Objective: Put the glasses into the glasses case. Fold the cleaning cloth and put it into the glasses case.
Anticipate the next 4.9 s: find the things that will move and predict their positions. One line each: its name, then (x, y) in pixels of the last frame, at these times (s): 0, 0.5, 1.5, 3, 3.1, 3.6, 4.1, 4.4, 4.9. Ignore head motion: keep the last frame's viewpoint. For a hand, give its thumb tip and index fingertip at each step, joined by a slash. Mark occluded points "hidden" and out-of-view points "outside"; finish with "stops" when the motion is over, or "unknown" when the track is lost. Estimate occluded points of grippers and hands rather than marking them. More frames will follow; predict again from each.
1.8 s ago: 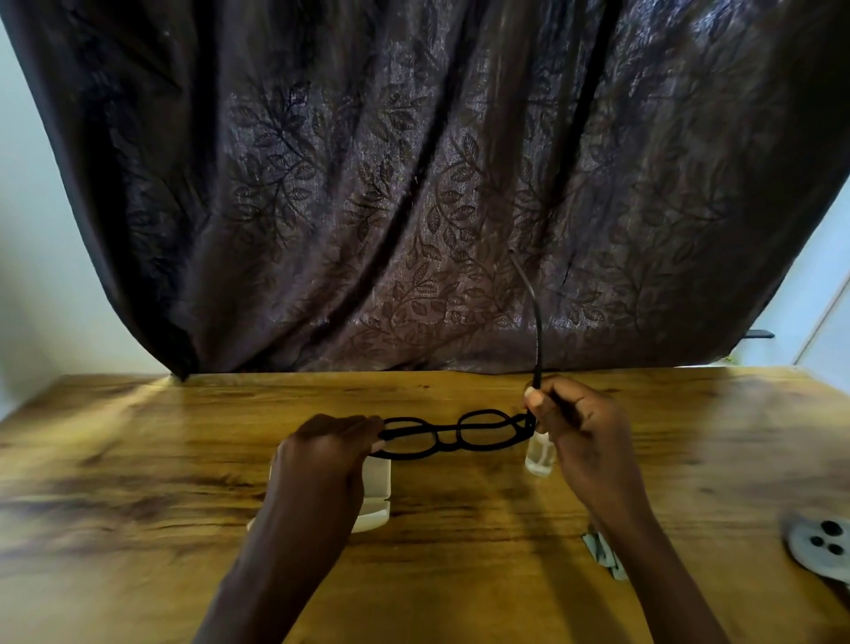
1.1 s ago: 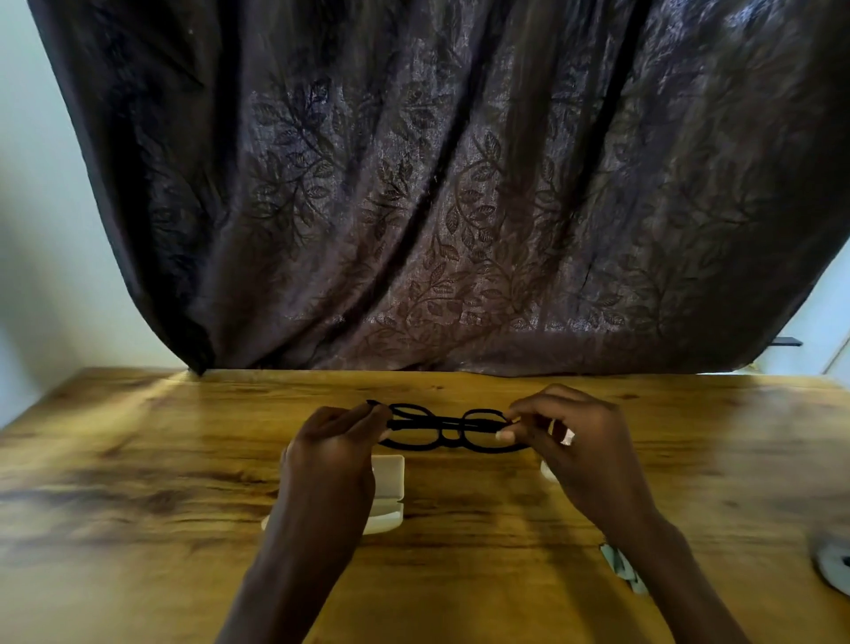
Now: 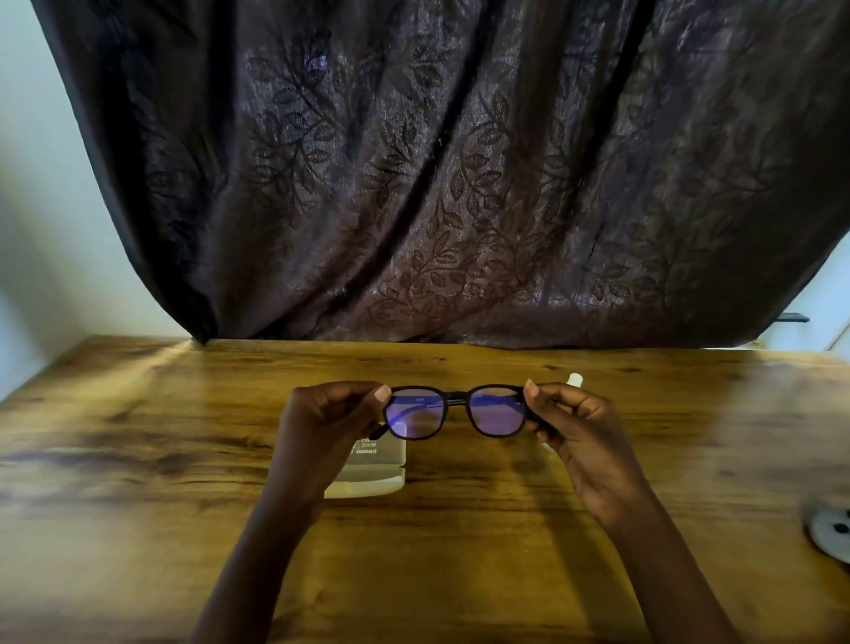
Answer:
black-framed glasses: (456, 410) (340, 424) (307, 474) (486, 467) (487, 467) (515, 459) stops
green cleaning cloth: (629, 528) (629, 528) (629, 528) (629, 528) (629, 528) (629, 528) (628, 525) (625, 495) (623, 498)
left hand: (387, 394)/(400, 390) (317, 400)/(320, 401) (290, 459)/(282, 461) (424, 463)/(413, 454) (422, 462)/(413, 455) (413, 458)/(409, 452) (391, 444)/(385, 432) (501, 457)/(491, 423) (538, 478)/(536, 473)
right hand: (526, 392)/(512, 398) (443, 403)/(437, 403) (390, 456)/(396, 453) (532, 469)/(528, 444) (531, 468)/(530, 444) (561, 469)/(560, 446) (607, 494)/(606, 498) (608, 444)/(605, 435) (583, 444)/(574, 420)

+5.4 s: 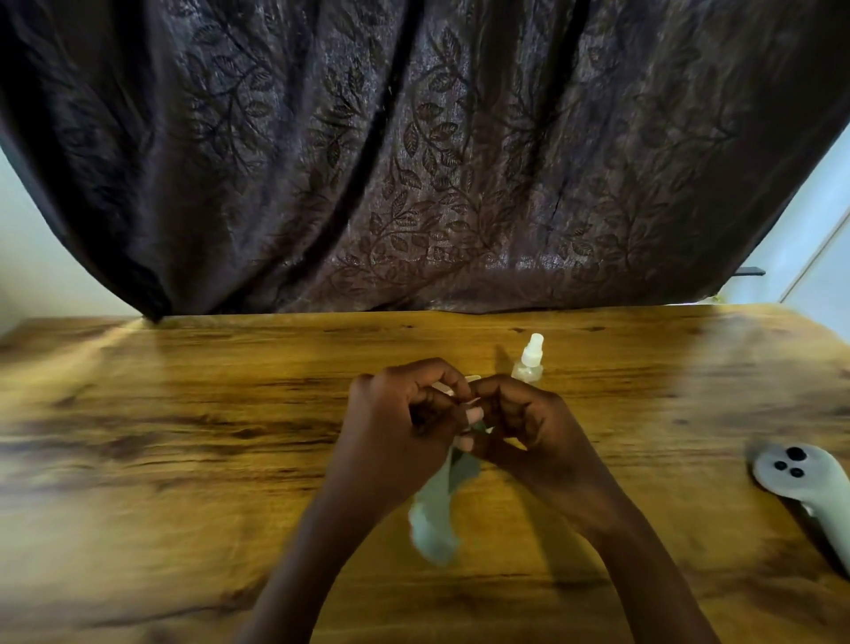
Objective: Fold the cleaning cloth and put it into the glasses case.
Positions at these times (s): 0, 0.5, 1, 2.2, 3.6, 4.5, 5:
green cleaning cloth: (440, 498) (434, 463) (450, 426) (438, 255) (418, 234) (441, 201) (423, 213)
left hand: (475, 409)/(480, 398) (429, 412)/(441, 397) (391, 379)/(402, 368) (411, 170)/(410, 175) (402, 179)/(401, 164) (422, 219)/(442, 210) (425, 224)/(434, 222)
right hand: (451, 439)/(446, 404) (472, 431)/(465, 425) (517, 390)/(514, 375) (436, 173)/(449, 165) (443, 166)/(438, 165) (439, 110)/(446, 109) (441, 123)/(442, 117)

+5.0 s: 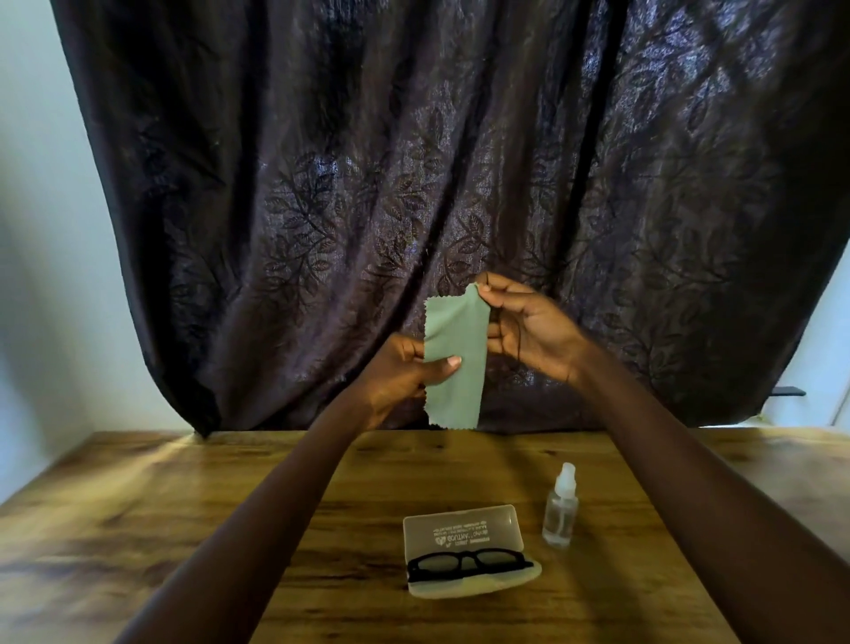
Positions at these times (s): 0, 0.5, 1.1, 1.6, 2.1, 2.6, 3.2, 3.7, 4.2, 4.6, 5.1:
green cleaning cloth: (456, 360) (442, 367) (444, 369) (448, 358) (456, 348) (457, 369) (468, 349) (470, 354) (466, 370) (454, 410) (460, 523)
left hand: (457, 365)/(465, 363) (419, 348)/(452, 329) (432, 342)/(462, 325) (441, 332)/(456, 314) (431, 307)/(448, 291) (451, 366)/(440, 318) (433, 337)/(437, 261) (437, 345)/(463, 321) (448, 358)/(449, 334) (439, 380)/(434, 366) (445, 521)/(427, 499)
right hand: (470, 291)/(471, 289) (475, 352)/(471, 323) (469, 341)/(477, 315) (475, 332)/(478, 324) (484, 315)/(484, 298) (474, 354)/(478, 325) (486, 335)/(509, 272) (498, 344)/(505, 314) (498, 362)/(488, 327) (461, 401)/(463, 374) (460, 510)/(471, 488)

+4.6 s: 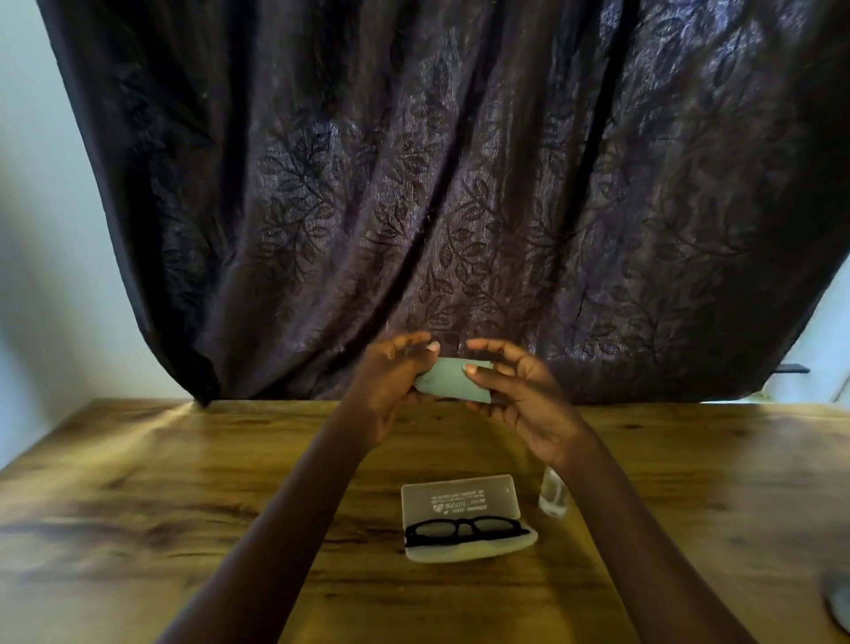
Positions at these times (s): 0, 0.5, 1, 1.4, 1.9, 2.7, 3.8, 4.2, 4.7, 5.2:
translucent plastic glasses case: (464, 519) (464, 519) (464, 519) (464, 519) (466, 524) (469, 527) (471, 537) (467, 543) stops
green cleaning cloth: (454, 380) (459, 492) (461, 534) (468, 541) (469, 547) (465, 544) (463, 548) (463, 548) hidden hidden
left hand: (440, 349)/(434, 335) (444, 489)/(426, 468) (441, 528)/(431, 498) (450, 541)/(436, 513) (449, 540)/(438, 516) (440, 545)/(432, 506) (469, 613)/(444, 475) (437, 589)/(424, 482) (427, 581)/(424, 514) (402, 561)/(416, 512)
right hand: (462, 371)/(465, 343) (459, 479)/(470, 458) (467, 518)/(474, 508) (481, 524)/(487, 510) (485, 509)/(502, 480) (474, 562)/(480, 477) (485, 587)/(479, 488) (484, 574)/(484, 492) (485, 571)/(480, 512) (488, 573)/(481, 511)

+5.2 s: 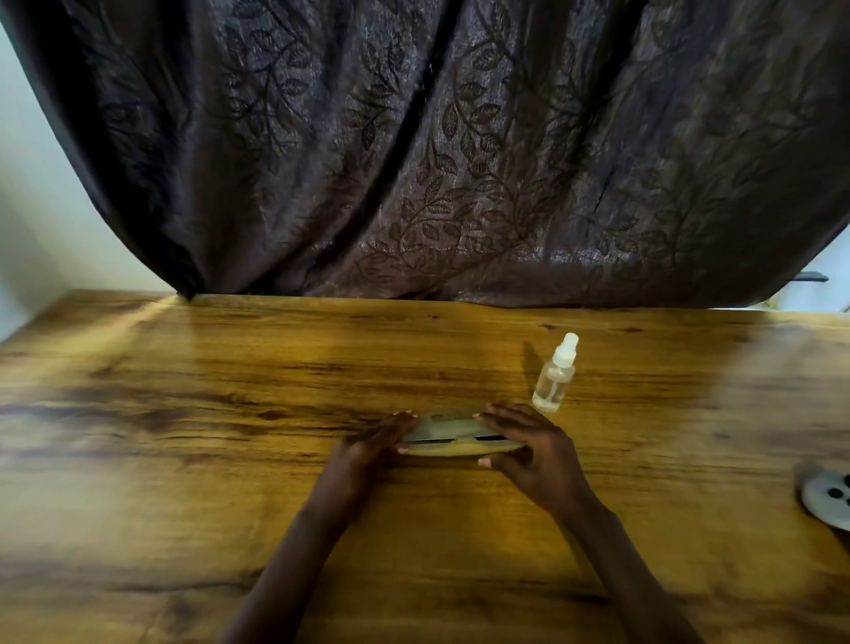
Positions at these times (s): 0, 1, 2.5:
translucent plastic glasses case: (457, 436) (461, 436) (440, 391)
small clear spray bottle: (555, 373) (555, 373) (531, 369)
left hand: (394, 447)/(409, 404) (409, 459)/(411, 417) (393, 406)/(382, 373)
right hand: (478, 459)/(475, 405) (497, 450)/(506, 408) (508, 380)/(532, 361)

